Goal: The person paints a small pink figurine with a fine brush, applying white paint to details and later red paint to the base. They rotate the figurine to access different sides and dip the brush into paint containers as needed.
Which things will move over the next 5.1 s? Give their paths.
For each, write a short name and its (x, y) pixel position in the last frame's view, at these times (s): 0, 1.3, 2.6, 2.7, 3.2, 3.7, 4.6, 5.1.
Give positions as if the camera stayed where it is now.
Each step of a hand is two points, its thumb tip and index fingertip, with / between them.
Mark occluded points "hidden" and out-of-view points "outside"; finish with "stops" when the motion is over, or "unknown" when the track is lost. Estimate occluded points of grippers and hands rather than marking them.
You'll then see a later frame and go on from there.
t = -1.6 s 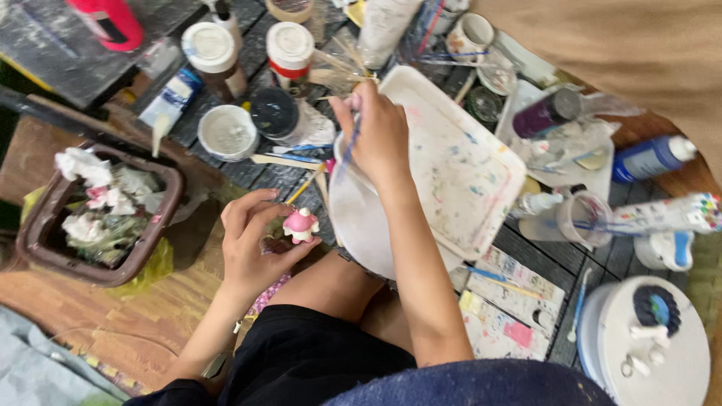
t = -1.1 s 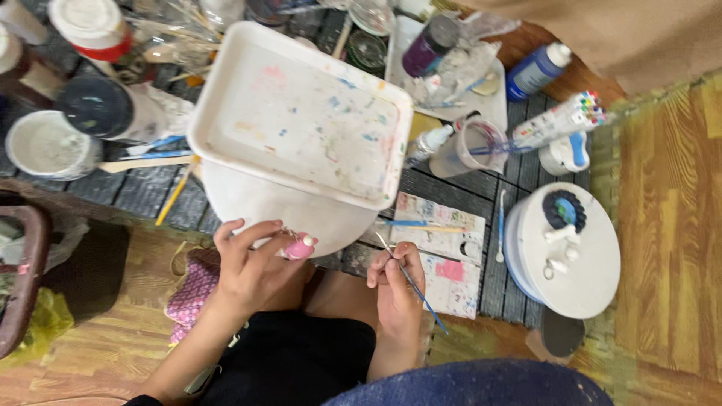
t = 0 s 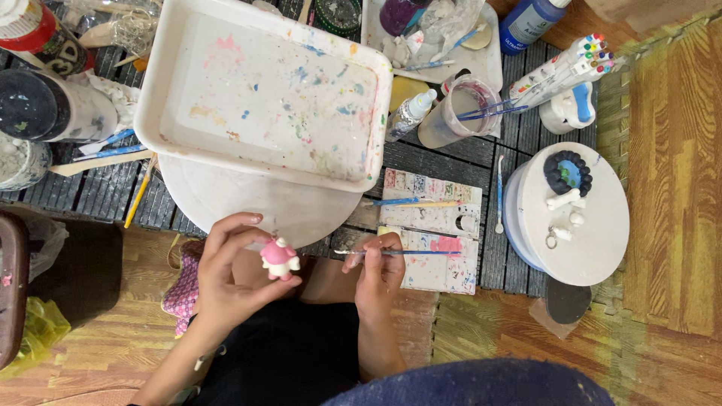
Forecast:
small pink and white figurine: (279, 258) (224, 208) (272, 163) (277, 176) (296, 214) (303, 221) (301, 243) (300, 244)
fine blue-handled paintbrush: (398, 253) (390, 243) (392, 242) (392, 241) (385, 249) (374, 231) (374, 241) (373, 244)
left hand: (295, 279)/(269, 239) (246, 224)/(216, 191) (290, 183)/(259, 150) (294, 194)/(264, 162) (306, 231)/(284, 201) (313, 240)/(295, 207) (306, 269)/(294, 226) (308, 268)/(292, 233)
right hand: (375, 248)/(370, 248) (365, 236)/(363, 237) (363, 236)/(363, 237) (364, 236)/(363, 237) (355, 238)/(360, 237) (339, 226)/(341, 229) (323, 246)/(328, 245) (318, 250)/(325, 247)

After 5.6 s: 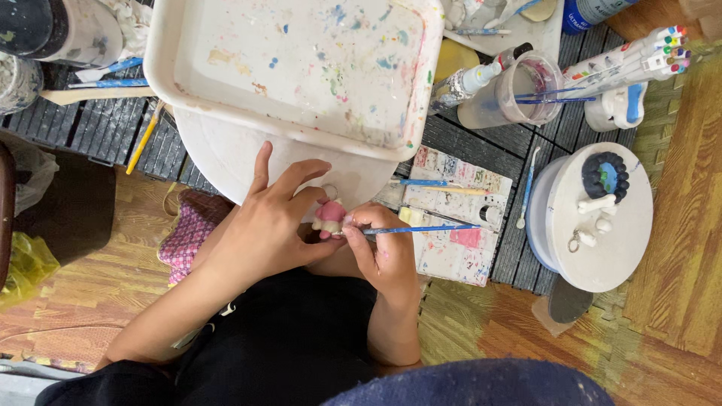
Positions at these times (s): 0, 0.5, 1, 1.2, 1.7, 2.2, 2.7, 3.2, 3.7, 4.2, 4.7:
small pink and white figurine: (331, 218) (331, 217) (331, 217) (333, 217) (332, 206) (324, 195) (326, 197) (324, 210) stops
fine blue-handled paintbrush: (407, 229) (407, 230) (411, 233) (436, 241) (474, 243) (467, 236) (442, 237) (398, 172) (388, 166) stops
left hand: (333, 243)/(324, 201) (333, 242)/(324, 204) (335, 242)/(324, 202) (335, 245)/(323, 203) (337, 231)/(322, 186) (329, 216)/(318, 181) (333, 222)/(322, 182) (328, 234)/(321, 197) stops
right hand: (346, 226)/(353, 222) (346, 224)/(353, 221) (348, 222)/(356, 218) (376, 222)/(382, 221) (442, 225)/(440, 225) (439, 222)/(442, 224) (413, 224)/(415, 224) (368, 184)/(355, 189) (359, 186)/(348, 194) stops

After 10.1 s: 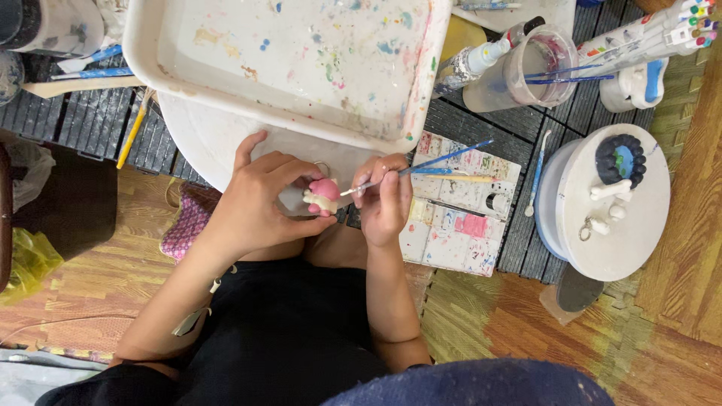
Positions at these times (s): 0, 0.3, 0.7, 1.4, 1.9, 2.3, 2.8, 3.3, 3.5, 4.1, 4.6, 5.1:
fine blue-handled paintbrush: (415, 168) (416, 193) (407, 208) (408, 209) (406, 209) (411, 210) (403, 227) (408, 227) (418, 218) (393, 234) stops
right hand: (394, 172)/(380, 177) (392, 192)/(381, 190) (374, 207)/(367, 204) (363, 206)/(376, 199) (359, 206)/(372, 200) (368, 206)/(381, 201) (344, 209)/(359, 206) (354, 209)/(368, 206) (364, 207)/(379, 202) (341, 209)/(353, 203) (339, 210)/(349, 205) (346, 211)/(355, 206)

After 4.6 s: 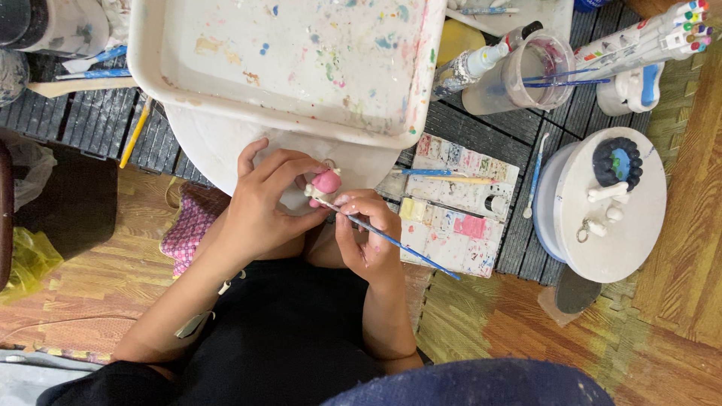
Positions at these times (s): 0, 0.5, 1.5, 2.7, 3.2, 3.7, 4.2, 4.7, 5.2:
fine blue-handled paintbrush: (388, 238) (393, 239) (386, 243) (383, 242) (391, 246) (393, 238) (400, 232) (410, 233) (418, 240)
right hand: (339, 211)/(350, 207) (346, 212)/(355, 207) (336, 211)/(344, 206) (336, 212)/(345, 207) (346, 214)/(353, 209) (346, 212)/(357, 206) (352, 214)/(364, 207) (361, 217)/(376, 210) (368, 219)/(384, 214)

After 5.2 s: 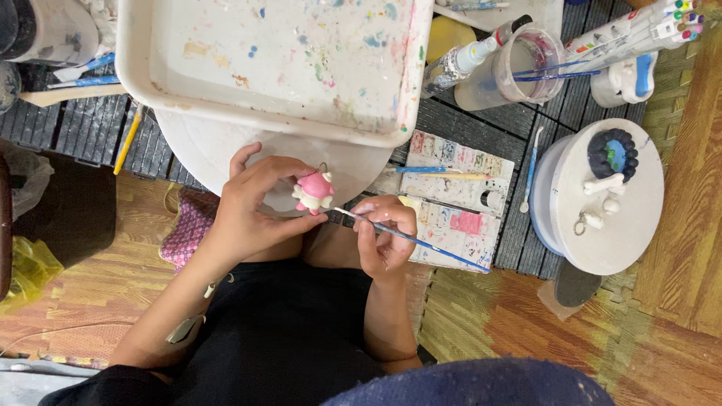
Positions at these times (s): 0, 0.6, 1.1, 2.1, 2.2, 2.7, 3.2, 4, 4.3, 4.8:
small pink and white figurine: (315, 192) (313, 194) (311, 192) (314, 195) (314, 196) (313, 195) (324, 204) (298, 154) stops
fine blue-handled paintbrush: (412, 239) (397, 244) (397, 243) (401, 228) (405, 227) (407, 223) (438, 224) (389, 221) (363, 233) (432, 240)
left hand: (320, 220)/(308, 175) (318, 221)/(308, 178) (318, 220)/(307, 177) (318, 221)/(307, 181) (318, 222)/(307, 180) (318, 222)/(307, 182) (326, 237)/(325, 182) (257, 150)/(321, 153) (260, 157)/(317, 151) (257, 163)/(311, 157)
right hand: (362, 219)/(377, 214) (348, 219)/(359, 215) (351, 219)/(362, 213) (353, 211)/(363, 205) (355, 209)/(365, 203) (357, 207)/(367, 202) (401, 215)/(411, 213) (345, 207)/(354, 203) (325, 209)/(339, 203) (409, 214)/(417, 212)

